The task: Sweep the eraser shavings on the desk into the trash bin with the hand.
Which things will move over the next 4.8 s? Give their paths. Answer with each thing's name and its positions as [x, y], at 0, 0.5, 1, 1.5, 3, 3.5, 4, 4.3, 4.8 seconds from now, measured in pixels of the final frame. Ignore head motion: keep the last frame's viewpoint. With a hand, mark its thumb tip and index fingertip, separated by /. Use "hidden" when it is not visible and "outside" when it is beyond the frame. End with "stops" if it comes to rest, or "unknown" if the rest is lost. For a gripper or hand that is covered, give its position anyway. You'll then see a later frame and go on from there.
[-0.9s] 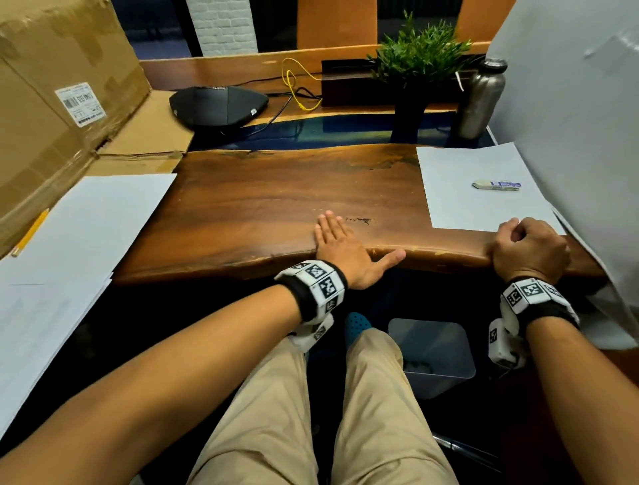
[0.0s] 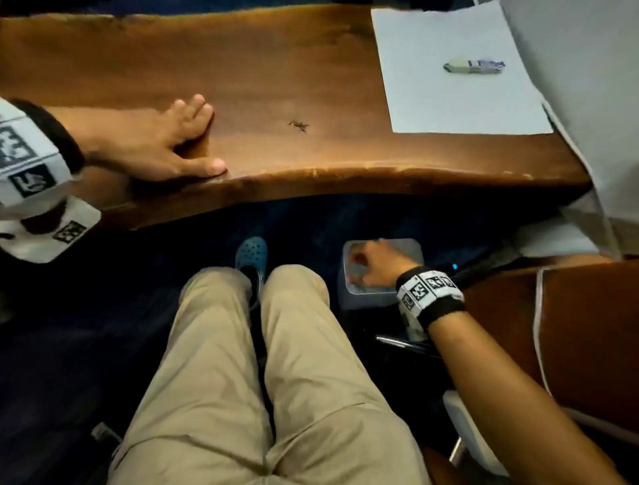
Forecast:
white translucent plastic trash bin: [379, 275] [374, 272] [369, 270] [347, 251] [347, 257] [346, 260] [348, 255] [350, 257] [354, 259]

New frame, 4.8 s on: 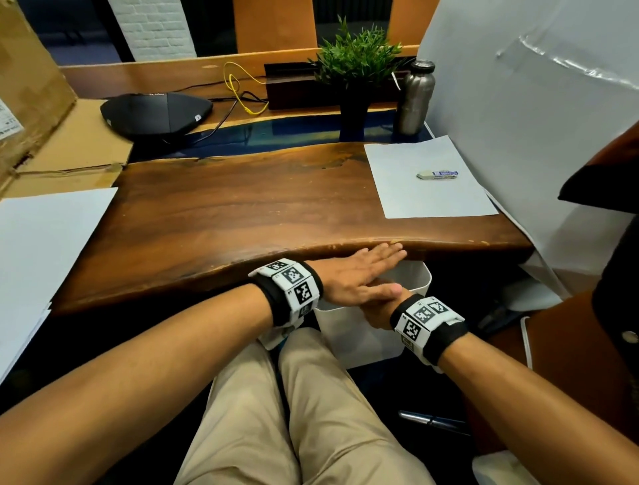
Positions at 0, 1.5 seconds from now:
white translucent plastic trash bin: [367, 312] [378, 337]
left hand: [395, 288]/[401, 250] [321, 249]/[323, 216]
right hand: [363, 307]/[345, 279] [376, 363]/[372, 363]

